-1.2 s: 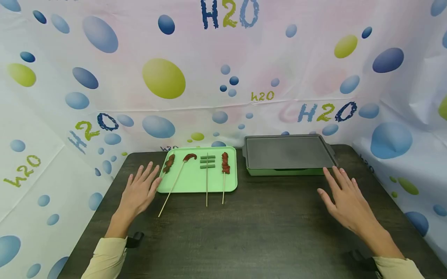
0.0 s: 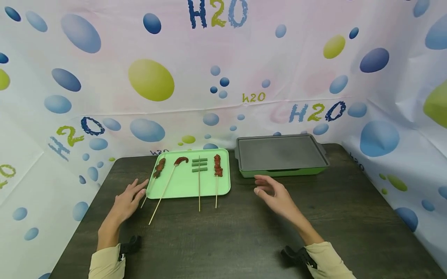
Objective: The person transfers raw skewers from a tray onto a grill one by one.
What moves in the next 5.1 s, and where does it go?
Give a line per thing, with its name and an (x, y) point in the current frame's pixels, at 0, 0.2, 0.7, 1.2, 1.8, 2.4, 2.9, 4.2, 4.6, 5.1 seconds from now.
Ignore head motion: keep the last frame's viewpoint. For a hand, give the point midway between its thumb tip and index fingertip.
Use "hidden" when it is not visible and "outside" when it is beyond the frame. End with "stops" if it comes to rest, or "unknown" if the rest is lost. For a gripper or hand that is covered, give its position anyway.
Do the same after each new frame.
red meat skewer: (218, 170) (218, 170) (218, 170) (218, 170) (220, 171) (221, 163) (227, 152) (249, 152) stops
right hand: (254, 184) (247, 184) (228, 194) (218, 197) (219, 196) (221, 195) (229, 187) (252, 179) stops

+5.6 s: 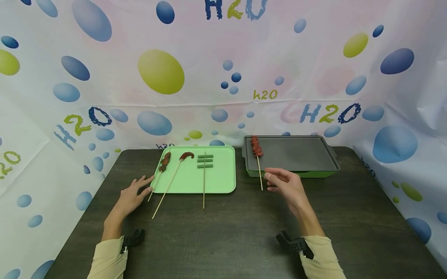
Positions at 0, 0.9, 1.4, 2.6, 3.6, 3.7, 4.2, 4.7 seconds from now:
green vegetable skewer: (205, 167) (205, 167) (205, 167) (210, 159) (241, 144) (245, 143) (264, 142) (273, 146)
right hand: (265, 174) (218, 197) (205, 195) (213, 196) (248, 184) (251, 183) (271, 180) (281, 179)

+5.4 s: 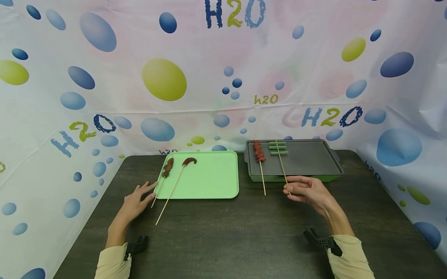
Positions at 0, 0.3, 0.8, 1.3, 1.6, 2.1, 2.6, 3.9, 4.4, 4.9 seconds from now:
curved octopus tentacle skewer: (184, 165) (184, 165) (184, 165) (184, 165) (184, 165) (184, 165) (184, 165) (184, 165) (186, 164) (195, 162)
right hand: (288, 183) (289, 181) (286, 177) (253, 190) (233, 200) (205, 208) (183, 205) (173, 197) (178, 200) (192, 202)

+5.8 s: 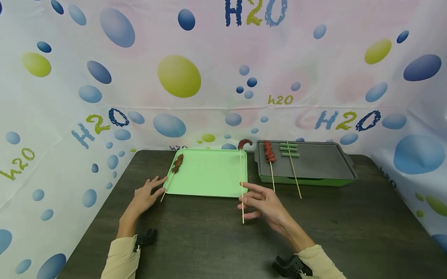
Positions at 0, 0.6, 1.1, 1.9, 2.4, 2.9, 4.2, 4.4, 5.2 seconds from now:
curved octopus tentacle skewer: (240, 150) (251, 146) (281, 139) (306, 143) (308, 148) stops
right hand: (241, 192) (259, 191) (290, 182) (315, 183) (318, 186) (319, 186) (274, 186) (259, 193) (211, 193)

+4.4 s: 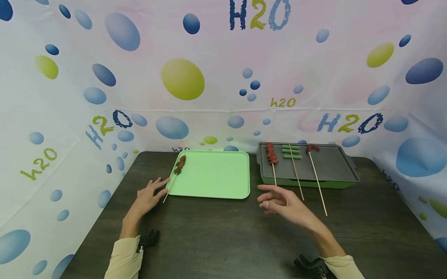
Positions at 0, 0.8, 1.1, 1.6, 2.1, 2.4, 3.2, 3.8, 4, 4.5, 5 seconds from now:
brown meat skewer: (179, 167) (179, 167) (179, 167) (179, 167) (179, 167) (180, 168) (182, 169) (188, 167) (194, 167) (206, 167) (221, 164)
right hand: (262, 195) (214, 194) (199, 195) (181, 194) (172, 193) (170, 191) (172, 194) (181, 196) (188, 197) (204, 201) (221, 202)

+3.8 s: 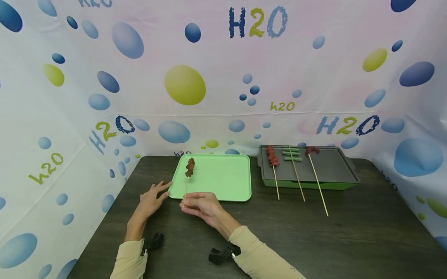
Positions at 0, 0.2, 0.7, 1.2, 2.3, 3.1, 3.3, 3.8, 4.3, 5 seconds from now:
brown meat skewer: (190, 170) (196, 170) (208, 170) (222, 166) (270, 150) (312, 146) (321, 148) (333, 155) (334, 161) (334, 163)
right hand: (183, 199) (190, 199) (207, 203) (224, 204) (281, 191) (323, 184) (332, 185) (344, 188) (346, 192) (348, 193)

